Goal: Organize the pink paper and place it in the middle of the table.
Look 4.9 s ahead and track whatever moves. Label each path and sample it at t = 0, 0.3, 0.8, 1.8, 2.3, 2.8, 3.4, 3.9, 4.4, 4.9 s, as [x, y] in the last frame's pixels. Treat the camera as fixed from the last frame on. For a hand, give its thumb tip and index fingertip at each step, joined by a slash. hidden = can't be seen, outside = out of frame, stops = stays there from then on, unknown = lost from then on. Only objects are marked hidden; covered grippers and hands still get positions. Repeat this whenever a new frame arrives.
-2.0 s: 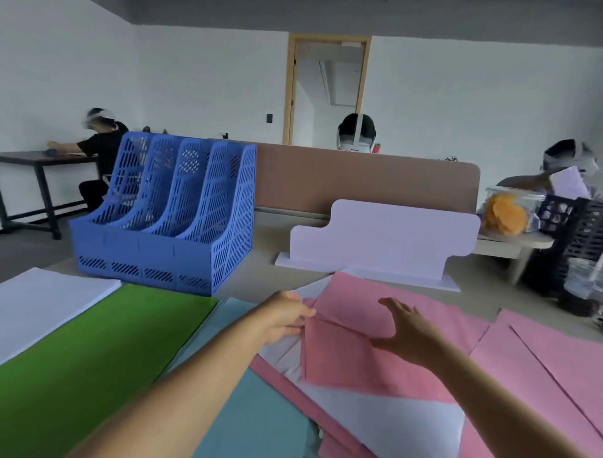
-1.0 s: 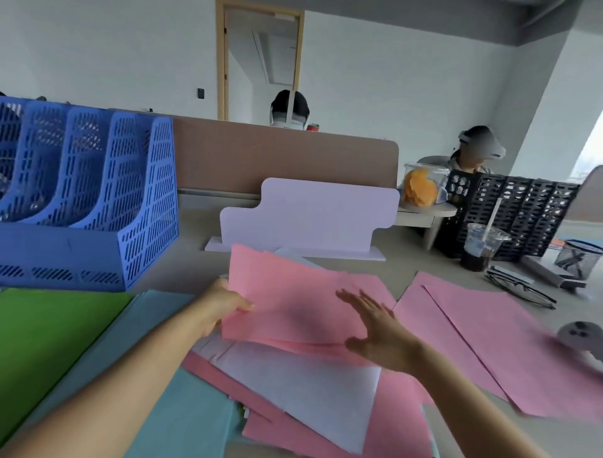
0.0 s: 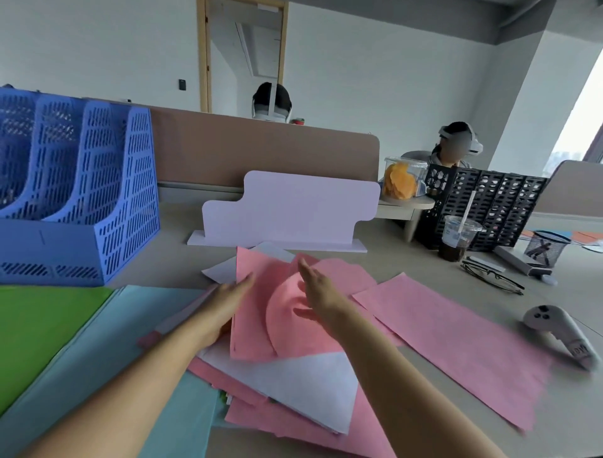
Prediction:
stack of pink paper: [269, 307] [293, 314] [287, 306] [292, 305] [282, 215] [293, 209] [287, 247] [291, 310] [297, 311] [300, 310]
pink paper sheet: [457, 340] [457, 340] [396, 310] hidden hidden hidden hidden hidden hidden hidden
pink paper sheet: [224, 380] [224, 380] [224, 380] [224, 380] [224, 380] [224, 380] [224, 380] [224, 380] [201, 348] [204, 335]
left hand: [257, 274]/[266, 282] [267, 316]/[265, 297] [257, 307]/[267, 296] [231, 251]/[232, 249] [238, 194]/[237, 190] [260, 191]/[261, 185] [254, 241]/[256, 240] [215, 289]/[205, 292] [227, 295]/[214, 289] [235, 284]/[227, 287]
right hand: [293, 265]/[288, 276] [339, 297]/[358, 280] [335, 296]/[325, 296] [299, 263]/[316, 258] [312, 197]/[316, 194] [326, 190]/[329, 187] [314, 239]/[313, 241] [322, 302]/[318, 300] [329, 302]/[323, 301] [331, 300]/[327, 297]

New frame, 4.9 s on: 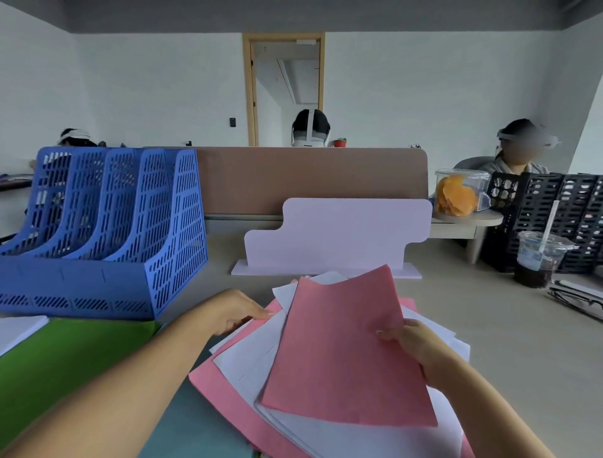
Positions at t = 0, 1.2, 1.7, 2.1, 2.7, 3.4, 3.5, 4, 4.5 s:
stack of pink paper: [345, 351] [354, 347] [343, 354] [342, 354] [336, 350] [347, 299] [353, 283] [351, 272] [281, 315]
pink paper sheet: [226, 397] [249, 367] [278, 357] [300, 350] [330, 340] hidden hidden hidden hidden
left hand: [273, 320]/[266, 323] [284, 283]/[287, 292] unknown
right hand: [380, 341]/[375, 337] [388, 339]/[381, 338] [389, 336]/[375, 334] [388, 323]/[376, 334] [393, 320]/[380, 330] [389, 281]/[381, 282] [395, 272]/[387, 272] [373, 295]/[374, 298] outside/[333, 406]

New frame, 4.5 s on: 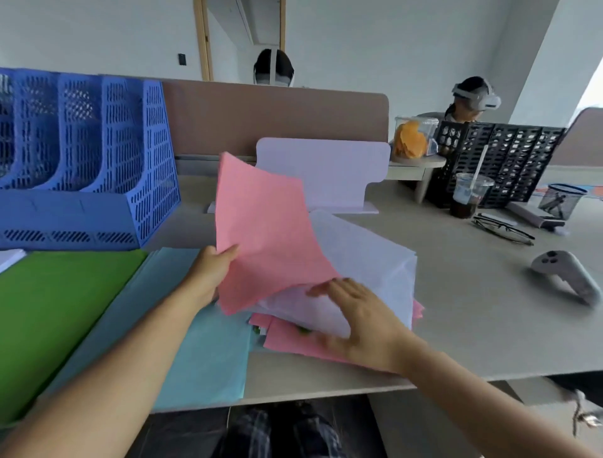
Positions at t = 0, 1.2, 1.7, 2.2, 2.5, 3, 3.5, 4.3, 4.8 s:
stack of pink paper: [264, 236] [247, 231] [241, 229] [253, 254] [251, 261] [258, 285] [264, 263] [262, 275] [251, 280]
small bunch of pink sheets: [297, 340] [331, 226] [344, 211] [352, 244] [350, 255] [290, 197] [266, 185] [271, 254] [283, 261]
left hand: [240, 245]/[240, 250] [240, 246]/[245, 254] [231, 243]/[237, 246] [238, 250]/[239, 251] [240, 251]/[241, 250] [228, 251]/[240, 260] [221, 241]/[233, 255] [225, 246]/[232, 255] [220, 236]/[221, 250]
right hand: [313, 327]/[313, 288] [334, 186]/[332, 191] [348, 137]/[347, 141] [339, 139]/[333, 142] [326, 153]/[318, 155] [329, 97]/[321, 92] [302, 168]/[294, 168] [272, 298]/[271, 297] [328, 292]/[311, 300]

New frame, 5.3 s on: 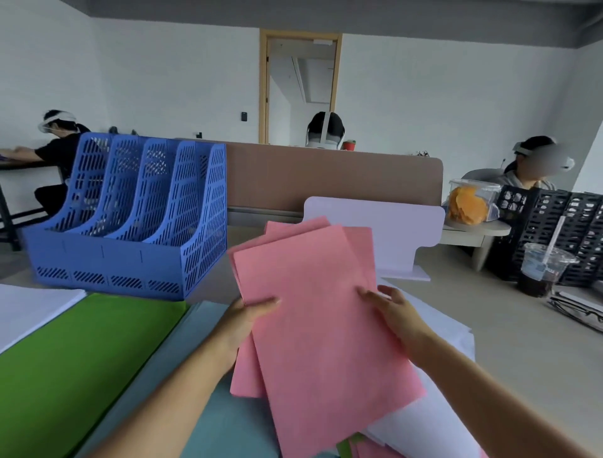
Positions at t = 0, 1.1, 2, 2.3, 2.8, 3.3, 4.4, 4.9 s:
stack of pink paper: [316, 321] [344, 266] [376, 369] [374, 363] [373, 356] [374, 355] [358, 338] [360, 337]
pink paper sheet: [383, 456] [383, 456] [383, 456] outside outside outside [408, 416] [412, 408]
green paper sheet: [341, 446] [341, 446] [341, 446] hidden hidden hidden outside outside
left hand: [287, 303]/[283, 293] [318, 240]/[296, 223] [350, 348]/[336, 336] [350, 345]/[338, 336] [343, 340]/[341, 331] stops
right hand: [355, 290]/[369, 288] [384, 232]/[400, 223] [481, 385]/[483, 380] [484, 414]/[485, 411] [496, 399]/[494, 389] [488, 436]/[486, 426] [489, 364]/[456, 381] [488, 366]/[485, 375]

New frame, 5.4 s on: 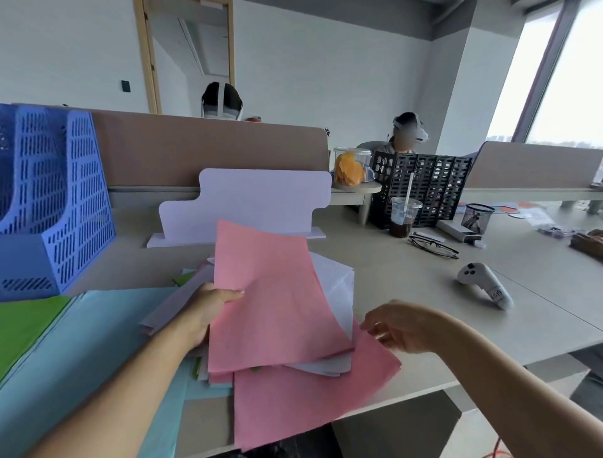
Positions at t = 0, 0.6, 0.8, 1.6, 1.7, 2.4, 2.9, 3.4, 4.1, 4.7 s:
stack of pink paper: [273, 302] [262, 290] [259, 294] [273, 314] [279, 319] [275, 312] [276, 312] [278, 311] [248, 318] [247, 312]
pink paper sheet: [311, 392] [353, 288] [348, 277] [301, 305] [292, 307] [284, 306] [285, 305] [285, 304] hidden hidden
pink paper sheet: [356, 324] [356, 324] [356, 324] [356, 324] [356, 324] hidden hidden [368, 278] [281, 263] [288, 276]
left hand: [244, 294]/[244, 290] [240, 290]/[241, 289] [241, 292]/[244, 293] [236, 268]/[237, 277] [250, 296]/[248, 290] [234, 305]/[242, 289] [233, 304]/[242, 289] [234, 303]/[243, 288] [228, 298]/[243, 302] [239, 275]/[241, 292]
right hand: [364, 334]/[360, 332] [350, 252]/[357, 257] [351, 235]/[354, 243] [341, 300]/[341, 306] [339, 296]/[336, 302] [368, 316]/[348, 312] [361, 322]/[353, 322] [385, 237]/[376, 245] [240, 299]/[226, 296] [253, 322]/[236, 319]

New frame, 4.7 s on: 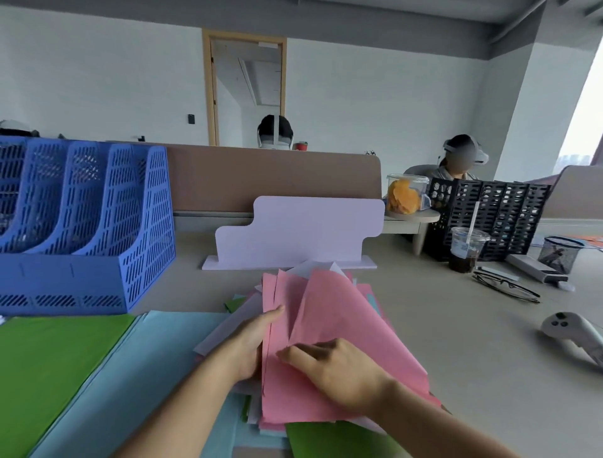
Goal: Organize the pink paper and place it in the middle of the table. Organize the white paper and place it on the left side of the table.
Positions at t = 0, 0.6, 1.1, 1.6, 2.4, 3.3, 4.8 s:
stack of pink paper: [297, 349] [312, 331] [317, 236] [319, 257] [235, 228] [237, 275] [235, 281]
loose pile of white paper: [231, 326] [231, 326] [231, 326] [231, 326] [231, 326] [308, 302] [334, 347]
left hand: [290, 309]/[291, 326] [277, 318]/[275, 299] [286, 243]/[284, 232] [298, 228]/[290, 223] [205, 239]/[199, 248] [184, 289]/[216, 271] [267, 329]/[244, 318]
right hand: [306, 364]/[288, 358] [342, 293]/[357, 284] [348, 229]/[346, 229] [348, 217]/[347, 222] [290, 242]/[277, 258] [260, 300]/[257, 296] [341, 323]/[342, 320]

